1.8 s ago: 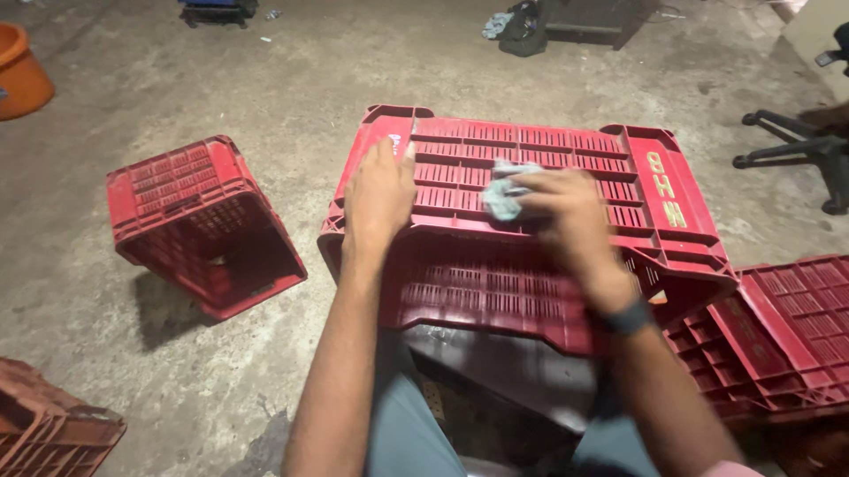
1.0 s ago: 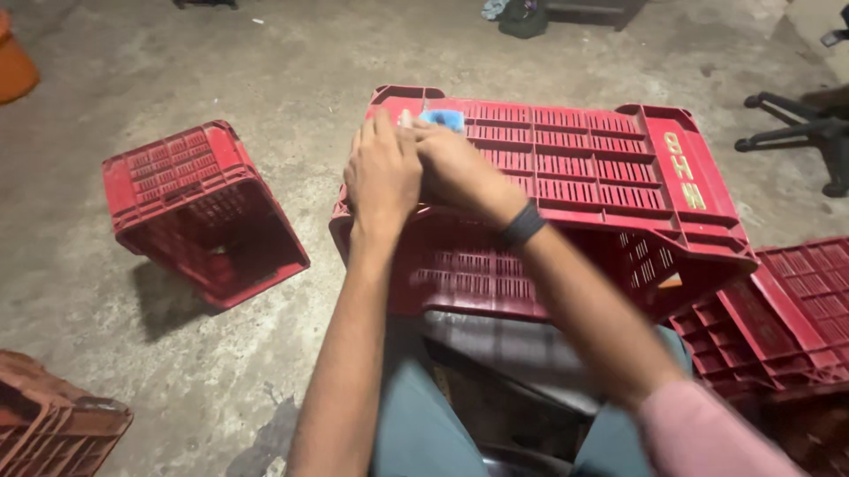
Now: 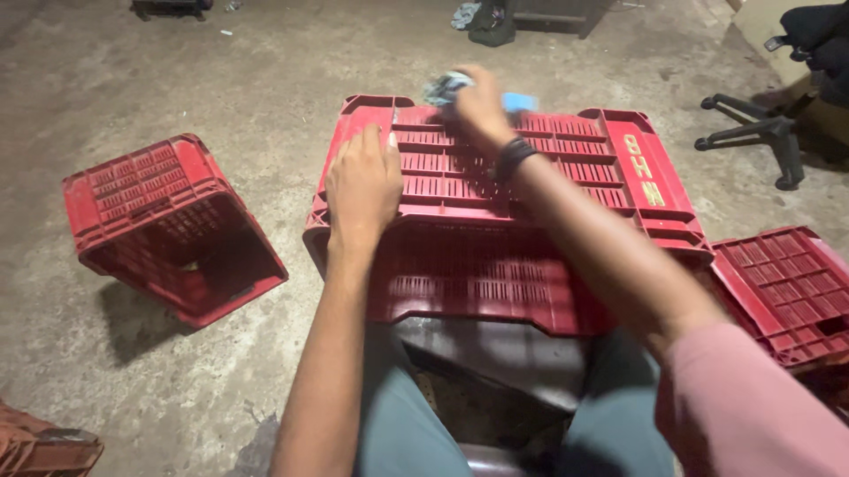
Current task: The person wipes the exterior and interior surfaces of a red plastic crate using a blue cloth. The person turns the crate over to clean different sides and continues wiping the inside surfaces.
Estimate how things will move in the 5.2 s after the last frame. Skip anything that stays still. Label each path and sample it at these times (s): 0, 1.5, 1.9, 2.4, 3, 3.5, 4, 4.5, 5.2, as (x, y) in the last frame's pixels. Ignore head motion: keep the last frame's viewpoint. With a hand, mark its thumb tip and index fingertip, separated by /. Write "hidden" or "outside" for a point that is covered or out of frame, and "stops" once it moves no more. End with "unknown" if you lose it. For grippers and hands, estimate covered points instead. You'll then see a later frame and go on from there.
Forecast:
blue cloth: (458, 91) (385, 104) (505, 103) (621, 183) (584, 130) (639, 209) (433, 191) (659, 236) (628, 339)
left hand: (393, 138)/(377, 133) (369, 125)/(349, 111) (369, 126)/(357, 116) (370, 132)/(357, 126) (378, 142)/(366, 133) (376, 144)/(364, 135) (372, 147)/(364, 134) (361, 135)/(356, 115) (325, 258)/(341, 254)
right hand: (459, 92)/(442, 70) (374, 139)/(379, 137) (536, 145)/(530, 128) (652, 236)/(641, 211) (601, 131)/(591, 124) (684, 261)/(633, 204) (434, 243)/(404, 197) (688, 297)/(652, 251) (659, 270)/(642, 263)

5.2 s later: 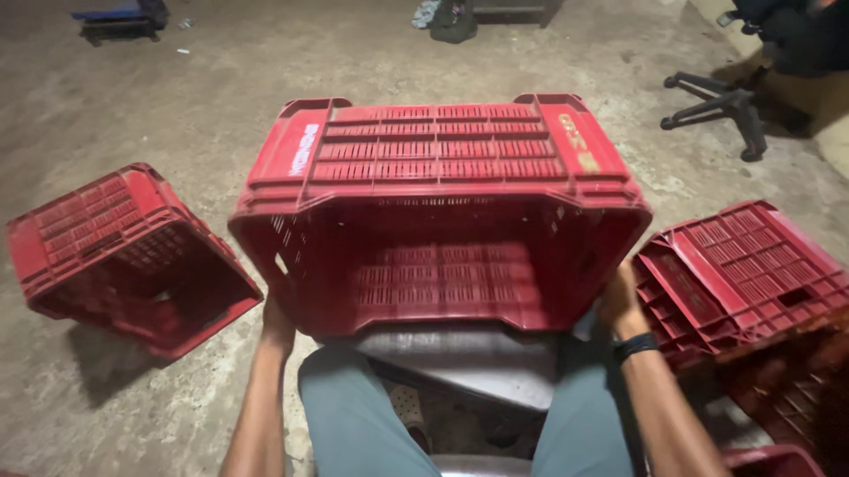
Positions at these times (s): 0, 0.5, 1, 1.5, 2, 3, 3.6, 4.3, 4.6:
red plastic crate: (440, 215) (434, 201) (444, 204) (429, 215) (426, 224) (434, 223) (441, 226) stops
blue cloth: (588, 322) (604, 270) (623, 212) (644, 144) (544, 133) (569, 182) (500, 234) (450, 200) (327, 212)
left hand: (281, 280)/(298, 273) (179, 227)/(222, 222) (253, 193)/(292, 199) (212, 176)/(258, 178) (481, 204)/(448, 164) (476, 205)/(453, 176) (298, 174)/(287, 156) (245, 152)/(267, 141) (237, 153)/(266, 151)
right hand: (610, 252)/(593, 246) (656, 205)/(631, 214) (619, 197)/(603, 205) (648, 152)/(645, 153) (554, 165)/(545, 155) (594, 205)/(574, 181) (469, 249)/(466, 213) (438, 228)/(443, 191) (312, 247)/(296, 214)

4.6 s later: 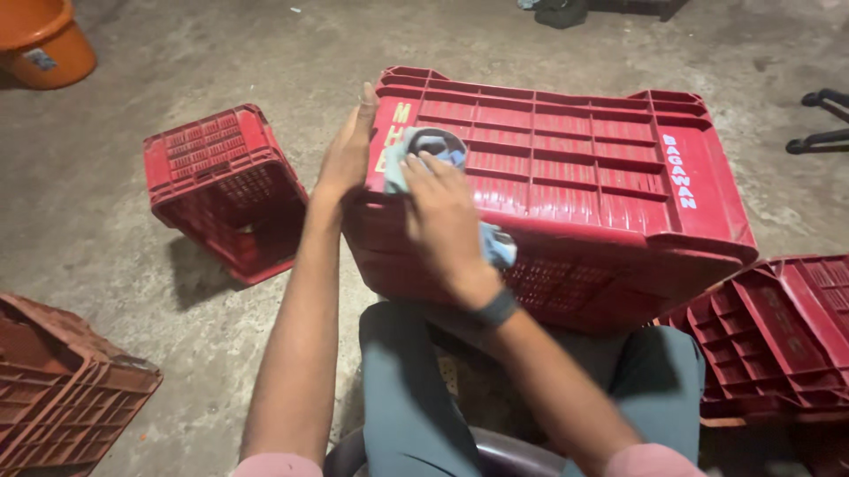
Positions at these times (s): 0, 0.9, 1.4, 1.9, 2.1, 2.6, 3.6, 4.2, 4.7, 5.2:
red plastic crate: (541, 201) (535, 190) (530, 182) (528, 185) (529, 191) (529, 190) (533, 191) (534, 192) (529, 193) (521, 191)
blue cloth: (431, 166) (375, 144) (394, 109) (431, 97) (446, 86) (441, 116) (526, 150) (472, 146) (608, 159) (553, 139)
left hand: (362, 94)/(381, 100) (312, 89)/(366, 85) (323, 84)/(352, 85) (319, 86)/(334, 84) (319, 83)/(331, 86) (314, 87)/(325, 87) (341, 89)/(354, 121) (377, 111)/(370, 114) (386, 122)/(381, 113) (447, 145)/(435, 109)
right hand: (410, 197)/(403, 162) (378, 170)/(360, 164) (380, 115)/(392, 104) (369, 132)/(358, 122) (364, 98)/(367, 89) (371, 146)/(368, 141) (534, 178)/(525, 157) (395, 148)/(391, 140) (623, 174)/(612, 152) (564, 158)/(552, 129)

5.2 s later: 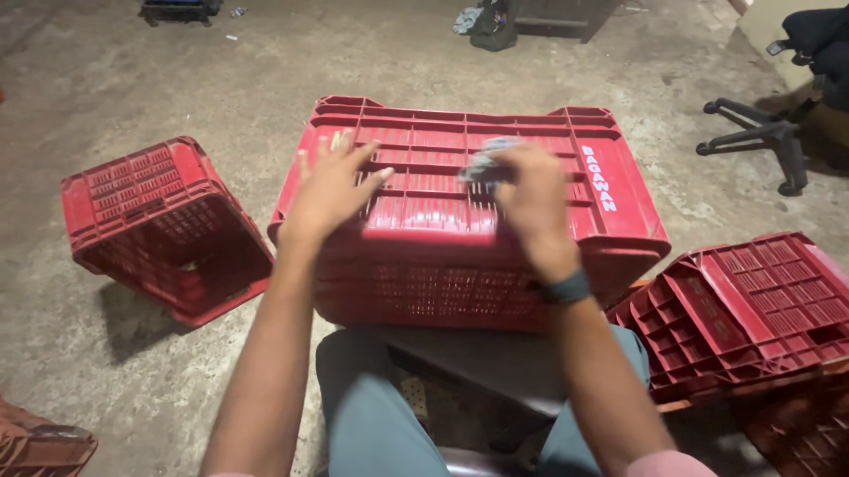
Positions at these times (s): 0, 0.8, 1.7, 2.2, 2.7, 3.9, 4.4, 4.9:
blue cloth: (491, 164) (556, 163) (531, 135) (488, 118) (495, 109) (509, 113) (476, 111) (341, 105)
left hand: (390, 175)/(376, 139) (365, 154)/(355, 131) (350, 152)/(351, 135) (359, 152)/(352, 138) (358, 151)/(348, 138) (336, 120)/(294, 113) (338, 124)/(302, 117) (320, 121)/(296, 120)
right hand: (503, 181)/(488, 155) (588, 158)/(574, 144) (543, 158)/(536, 158) (494, 133)/(483, 126) (494, 131)/(483, 129) (526, 131)/(522, 128) (443, 106)/(441, 106) (363, 147)/(337, 137)

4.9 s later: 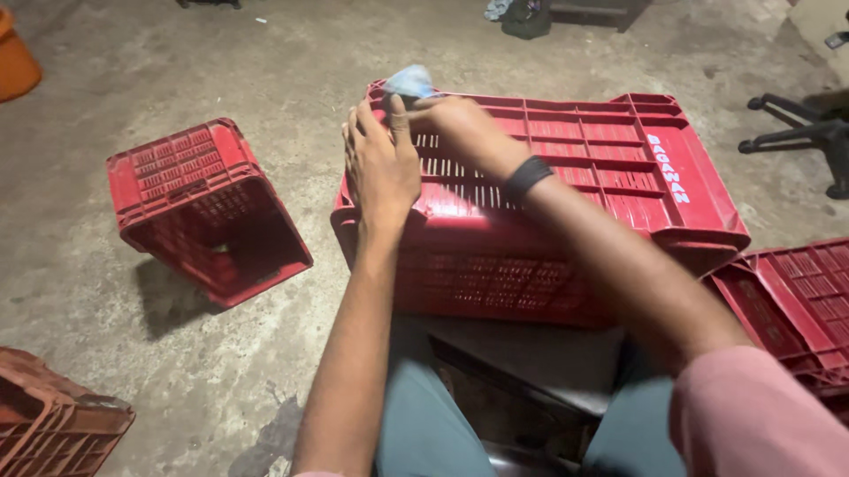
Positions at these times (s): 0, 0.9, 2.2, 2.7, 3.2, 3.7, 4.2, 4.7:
red plastic crate: (533, 207) (544, 213) (547, 210) (543, 205) (553, 207) (538, 204) (533, 207) (534, 211)
blue cloth: (409, 86) (552, 156) (466, 229) (608, 211) (423, 174) (544, 174) (385, 155) (375, 96)
left hand: (397, 102)/(364, 100) (421, 142)/(398, 114) (413, 136)/(395, 123) (404, 122)/(389, 115) (397, 125)/(383, 114) (398, 119)/(380, 112) (346, 99)/(364, 96) (356, 100)/(362, 92)
right hand: (428, 131)/(402, 120) (550, 219)/(533, 173) (469, 269)/(452, 249) (609, 263)/(598, 201) (423, 221)/(400, 189) (562, 211)/(541, 160) (379, 193)/(360, 177) (378, 96)/(383, 80)

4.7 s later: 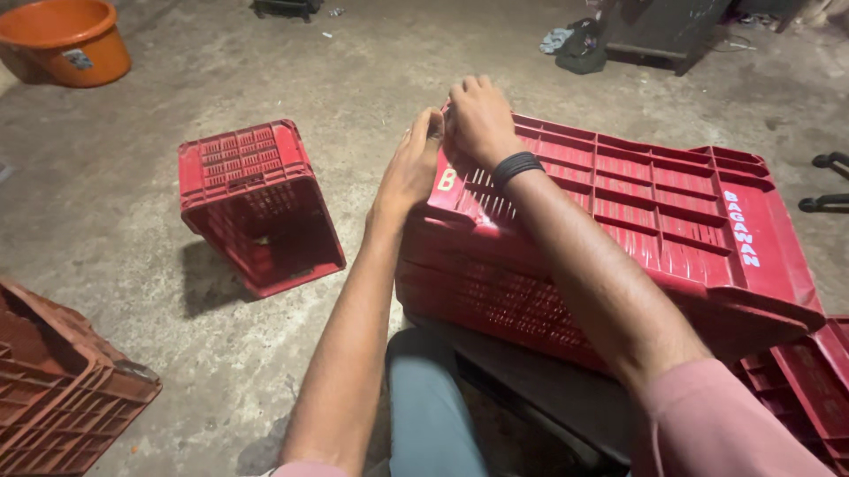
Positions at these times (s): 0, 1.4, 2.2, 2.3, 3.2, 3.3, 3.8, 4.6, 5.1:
red plastic crate: (597, 245) (592, 242) (604, 245) (601, 246) (611, 243) (615, 240) (600, 246) stops
blue cloth: (447, 117) (610, 154) (493, 135) (532, 145) (483, 110) (477, 108) (699, 172) (494, 122) (642, 160)
left hand: (436, 118)/(438, 112) (485, 158)/(468, 117) (480, 121)/(449, 102) (481, 127)/(453, 108) (501, 130)/(469, 105) (495, 124)/(467, 101) (498, 128)/(462, 109) (476, 125)/(458, 113) (480, 120)/(460, 107)
right hand: (451, 117)/(457, 102) (615, 163)/(615, 153) (500, 164)/(484, 152) (553, 171)/(526, 155) (487, 131)/(486, 117) (479, 137)/(473, 127) (739, 197)/(701, 162) (481, 150)/(476, 131) (654, 199)/(643, 185)

